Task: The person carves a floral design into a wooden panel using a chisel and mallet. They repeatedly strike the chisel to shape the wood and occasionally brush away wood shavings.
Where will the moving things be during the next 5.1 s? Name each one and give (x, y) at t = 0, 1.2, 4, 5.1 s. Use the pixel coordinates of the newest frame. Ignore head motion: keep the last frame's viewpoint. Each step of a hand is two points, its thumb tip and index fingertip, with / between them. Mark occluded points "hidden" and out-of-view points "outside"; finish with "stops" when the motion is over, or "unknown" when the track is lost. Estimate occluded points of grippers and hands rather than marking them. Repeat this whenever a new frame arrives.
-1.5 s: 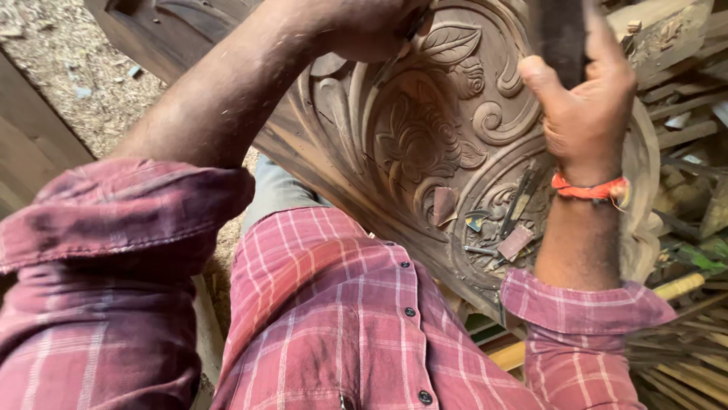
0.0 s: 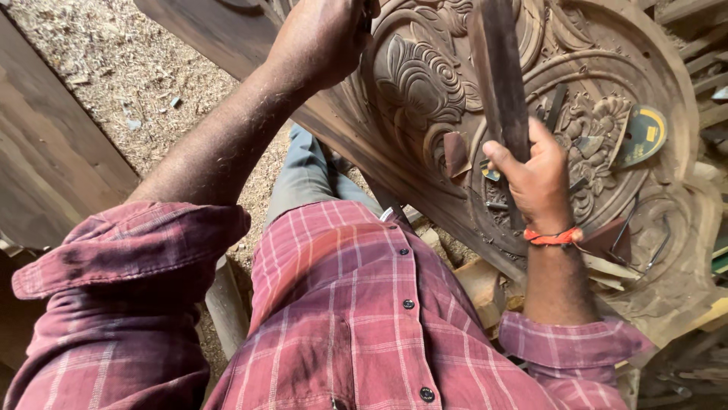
dark wooden stick mallet: (504, 97) (483, 7) (472, 7) (525, 178)
narrow steel chisel: (367, 16) (360, 21) (356, 26) (375, 139)
left hand: (362, 24)/(366, 11) (353, 26)/(354, 15) (358, 33)/outside (394, 189)/(412, 173)
right hand: (487, 143)/(496, 129) (487, 18)/(498, 13) (489, 40)/(502, 6) (537, 193)/(564, 180)

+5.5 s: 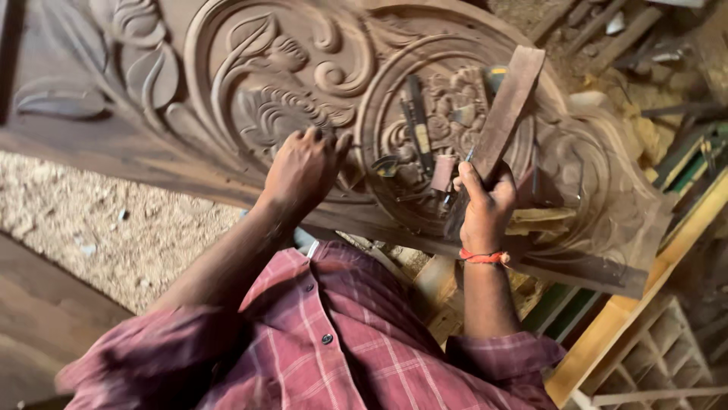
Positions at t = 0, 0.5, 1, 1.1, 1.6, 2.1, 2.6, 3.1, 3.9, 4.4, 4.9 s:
dark wooden stick mallet: (497, 134) (571, 221) (596, 245) (596, 247) (601, 258) (587, 241) (549, 222) (384, 82) (327, 91) (40, 152) (49, 111)
narrow steel chisel: (289, 132) (312, 76) stops
wide flat steel chisel: hidden (486, 152) (486, 151) (483, 150) hidden hidden hidden (113, 157) (105, 158) hidden hidden
left hand: (335, 158)/(343, 135) (424, 150)/(436, 151) (470, 181)/(484, 174) (471, 177)/(478, 167) (471, 131)/(488, 117) (470, 178)/(477, 178) (376, 137)/(379, 145) (128, 149)/(118, 155) (121, 138)/(122, 142) (152, 148)/(136, 133) (157, 143)/(149, 133)
right hand: (465, 167)/(474, 163) (532, 234)/(541, 236) (559, 250)/(565, 250) (558, 252)/(563, 254) (566, 259)/(565, 260) (543, 253)/(550, 254) (532, 217)/(535, 217) (363, 136)/(371, 136) (312, 147)/(323, 135) (87, 157)/(66, 86) (40, 100)/(14, 83)

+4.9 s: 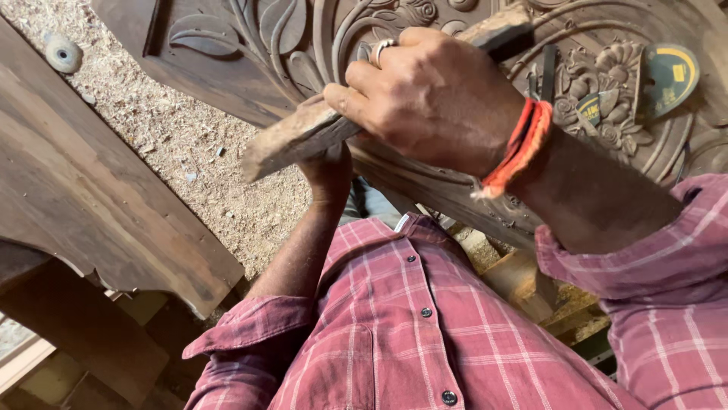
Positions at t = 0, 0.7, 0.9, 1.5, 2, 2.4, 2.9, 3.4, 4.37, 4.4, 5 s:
dark wooden stick mallet: (353, 112) (384, 116) (489, 121) (564, 168) (559, 153) (535, 127) (479, 116) (472, 112) (529, 130) (532, 130) (577, 148)
wide flat steel chisel: hidden hidden (319, 95) (396, 67) (415, 89) (425, 94) (423, 97) (410, 98) (303, 76) (293, 76) (288, 49)
left hand: (339, 126)/(334, 115) (327, 105)/(323, 93) (335, 87)/(337, 70) (373, 71)/(385, 68) (409, 90)/(416, 77) (420, 101)/(428, 82) (422, 106)/(422, 85) (413, 109)/(413, 89) (326, 75)/(315, 56) (316, 71)/(301, 44) (437, 71)/(434, 70)
right hand: (351, 102)/(333, 84) (423, 146)/(418, 84) (493, 164)/(509, 120) (547, 212)/(547, 199) (538, 205)/(537, 191) (519, 186)/(519, 171) (486, 160)/(516, 129) (483, 163)/(514, 127) (520, 178)/(526, 162) (522, 177)/(527, 164) (558, 194)/(554, 197)

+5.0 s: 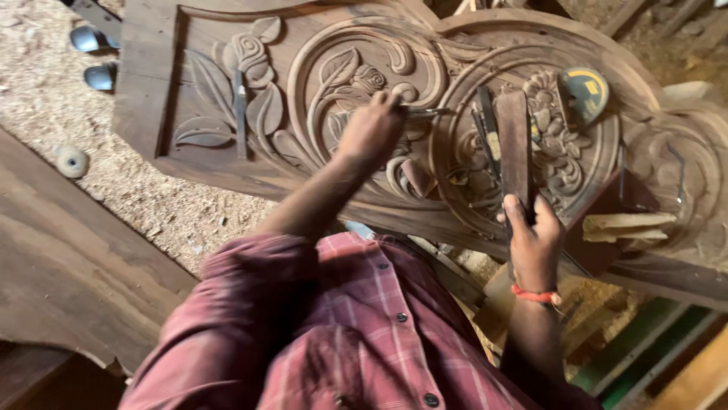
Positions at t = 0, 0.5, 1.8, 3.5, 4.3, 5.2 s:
dark wooden stick mallet: (515, 159) (527, 159) (377, 85) hidden (388, 77) (363, 84)
narrow steel chisel: (412, 112) (357, 107) (328, 126) (316, 129) (317, 126) (310, 130)
left hand: (391, 119)/(389, 119) (360, 119)/(353, 110) (337, 137)/(328, 131) (336, 146)/(329, 143) (334, 146)/(327, 142) (331, 151)/(327, 147)
right hand: (511, 200)/(510, 203) (523, 193)/(521, 195) (386, 98)/(389, 76) unknown

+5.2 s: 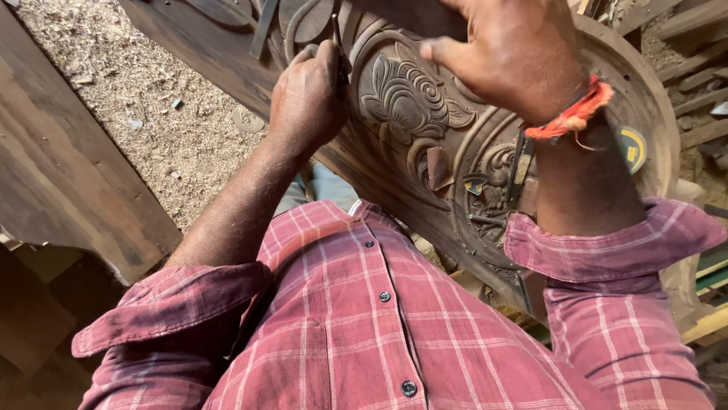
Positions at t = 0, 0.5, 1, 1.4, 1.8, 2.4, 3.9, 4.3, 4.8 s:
dark wooden stick mallet: (421, 15) (389, 26) (397, 21) (404, 16) (503, 58) (493, 151) (393, 206) (389, 194) (395, 215)
narrow steel chisel: (338, 48) (339, 59) (340, 57) (338, 55) (321, 65) (360, 163) (363, 148) (358, 139) (357, 143)
left hand: (337, 76)/(335, 68) (338, 81)/(334, 74) (335, 79)/(334, 68) (340, 83)/(334, 71) (308, 57)/(292, 45) (363, 166)/(369, 152) (357, 147)/(378, 137) (354, 152)/(379, 140) (348, 145)/(377, 134)

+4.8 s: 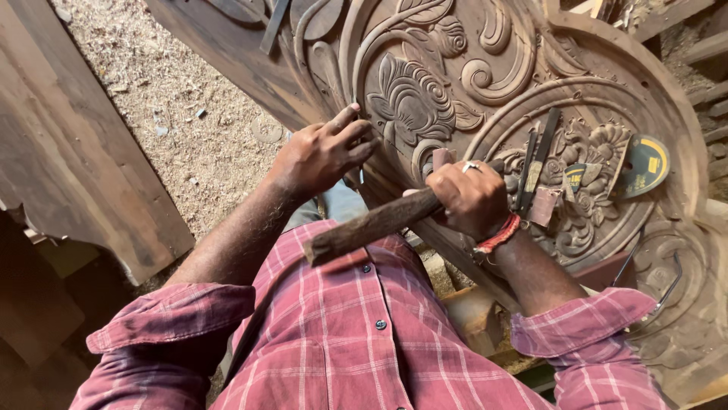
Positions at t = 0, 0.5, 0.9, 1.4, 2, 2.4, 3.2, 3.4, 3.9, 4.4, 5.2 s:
dark wooden stick mallet: (392, 218) (389, 208) (385, 217) (388, 217) (382, 210) (384, 224) (386, 218) (382, 200) (389, 197) (392, 214) (393, 222)
left hand: (349, 147)/(378, 137) (345, 146)/(376, 141) (350, 157)/(367, 149) (355, 161)/(370, 154) (361, 158)/(379, 141) (355, 157)/(377, 144) (354, 157)/(369, 151) (351, 154)/(370, 149) (352, 153)/(371, 147) stops
right hand: (420, 187)/(436, 176) (431, 183)/(435, 177) (420, 194)/(433, 184) (415, 198)/(434, 182) (417, 192)/(431, 179) (425, 189)/(429, 178) (425, 187)/(432, 178) (432, 186)/(434, 176) (431, 187)/(436, 177) (425, 189)/(440, 182) (441, 178)/(443, 175)

